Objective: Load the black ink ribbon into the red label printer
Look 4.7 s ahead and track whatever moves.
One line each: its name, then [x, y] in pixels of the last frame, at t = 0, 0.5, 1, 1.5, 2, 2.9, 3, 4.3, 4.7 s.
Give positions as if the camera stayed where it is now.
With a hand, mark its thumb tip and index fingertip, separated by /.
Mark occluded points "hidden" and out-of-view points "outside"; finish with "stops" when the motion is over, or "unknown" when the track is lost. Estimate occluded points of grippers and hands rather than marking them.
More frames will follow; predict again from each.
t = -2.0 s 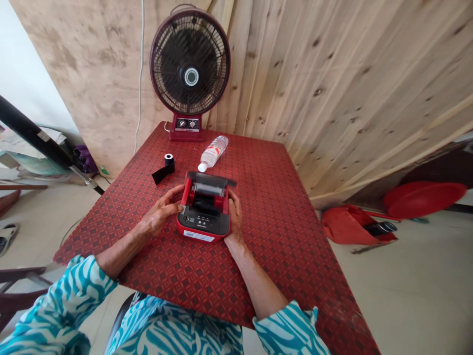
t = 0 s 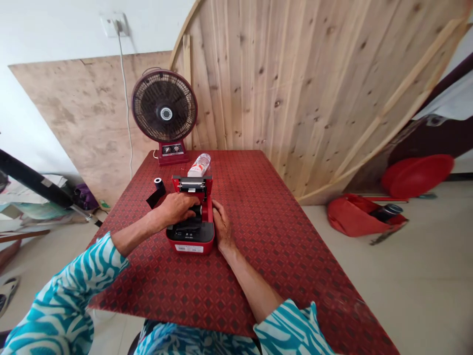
black ink ribbon roll: [195, 212] [161, 172] [176, 178] stops
black ink ribbon roll: [159, 186] [159, 186] [159, 187] [159, 187] [149, 185] [191, 213] [193, 215] [190, 212] hidden
left hand: [192, 215]/[200, 209] [161, 172]/[160, 164] [178, 174]/[177, 171] [160, 190]/[161, 183] [150, 190]/[149, 183] [192, 215]/[195, 211] [192, 213]/[197, 211] [192, 234]/[194, 235] [183, 232]/[188, 229]
right hand: [214, 209]/[211, 201] [216, 209]/[212, 202] [216, 210]/[212, 203] [215, 210]/[211, 203] [214, 208]/[209, 200] [213, 208]/[209, 198] [214, 207]/[209, 198] [216, 178]/[204, 177] [211, 207]/[207, 198]

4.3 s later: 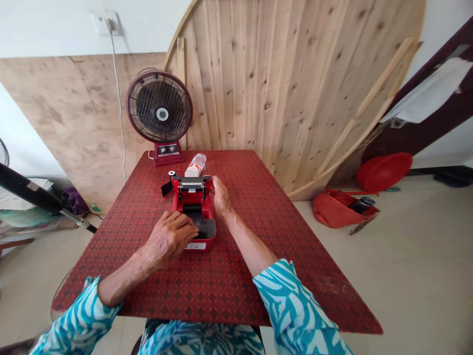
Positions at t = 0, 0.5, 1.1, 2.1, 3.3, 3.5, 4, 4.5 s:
black ink ribbon roll: [192, 210] hidden hidden [194, 213] [193, 211] [193, 211] [156, 185] [154, 182]
left hand: [197, 232]/[198, 233] [188, 230]/[192, 227] [180, 209]/[176, 193] [174, 222]/[177, 201] [197, 212]/[201, 214] [197, 214]/[203, 211] [156, 190]/[156, 174] [158, 180]/[153, 175]
right hand: [216, 176]/[203, 177] [212, 205]/[208, 196] stops

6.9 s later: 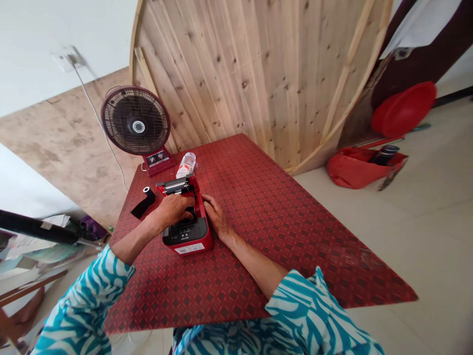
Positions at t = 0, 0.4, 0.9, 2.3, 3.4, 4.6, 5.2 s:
black ink ribbon roll: [188, 212] [187, 216] [184, 217] [176, 224] hidden [174, 212] [174, 212]
left hand: [190, 216]/[193, 210] [188, 214]/[192, 211] [187, 230]/[190, 222] [183, 250]/[190, 243] [171, 220]/[170, 203] [170, 236]/[170, 209] [171, 227]/[175, 218]
right hand: [205, 202]/[199, 196] [205, 203]/[200, 196] [206, 203]/[200, 196] [200, 179]/[191, 183] [204, 207]/[197, 198] [199, 210]/[195, 201] [206, 208]/[203, 199]

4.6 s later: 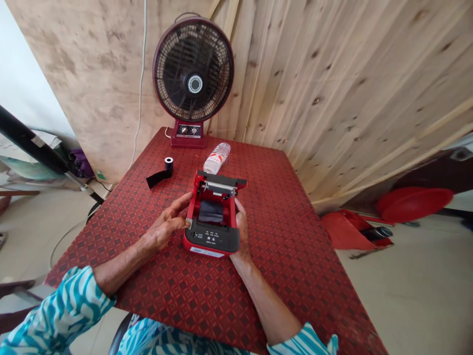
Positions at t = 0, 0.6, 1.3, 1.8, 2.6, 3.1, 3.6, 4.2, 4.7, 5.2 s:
black ink ribbon roll: [211, 211] [211, 211] [214, 206] [198, 205] [138, 188] [158, 192] stops
left hand: [186, 225]/[194, 194] [195, 219]/[203, 211] [206, 211]/[213, 209] [189, 198]/[203, 186] [141, 188]/[133, 180] [160, 194]/[158, 186] [186, 215]/[193, 212] [171, 165]/[167, 155] [165, 164]/[166, 157] [170, 165]/[165, 159]
right hand: [225, 210]/[222, 198] [233, 212]/[229, 198] [237, 211]/[230, 198] stops

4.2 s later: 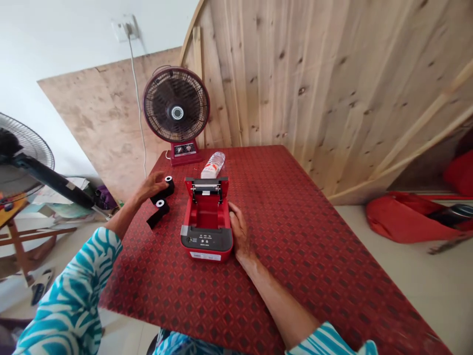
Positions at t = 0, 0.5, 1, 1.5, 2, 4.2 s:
black ink ribbon roll: [169, 183] [169, 183] [166, 182] [187, 205] [208, 217] [203, 222]
left hand: [170, 183]/[167, 175] [167, 184]/[168, 177] [168, 183]/[165, 179] [186, 212]/[188, 202] [207, 220]/[209, 219] [196, 252]/[207, 246]
right hand: [232, 213]/[227, 203] [232, 212]/[227, 203] [231, 212]/[226, 202] [231, 211]/[226, 201] [230, 211]/[225, 200] [231, 194]/[219, 197]

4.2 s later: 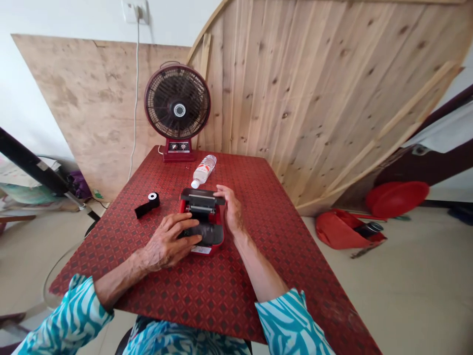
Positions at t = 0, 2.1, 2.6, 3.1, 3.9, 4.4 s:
black ink ribbon roll: [200, 217] hidden [199, 215] [199, 215] [200, 212] [186, 186]
left hand: [191, 244]/[202, 239] [181, 226]/[186, 197] [181, 225]/[184, 197] [180, 221]/[186, 198] [198, 217]/[206, 219] [183, 192]/[189, 176]

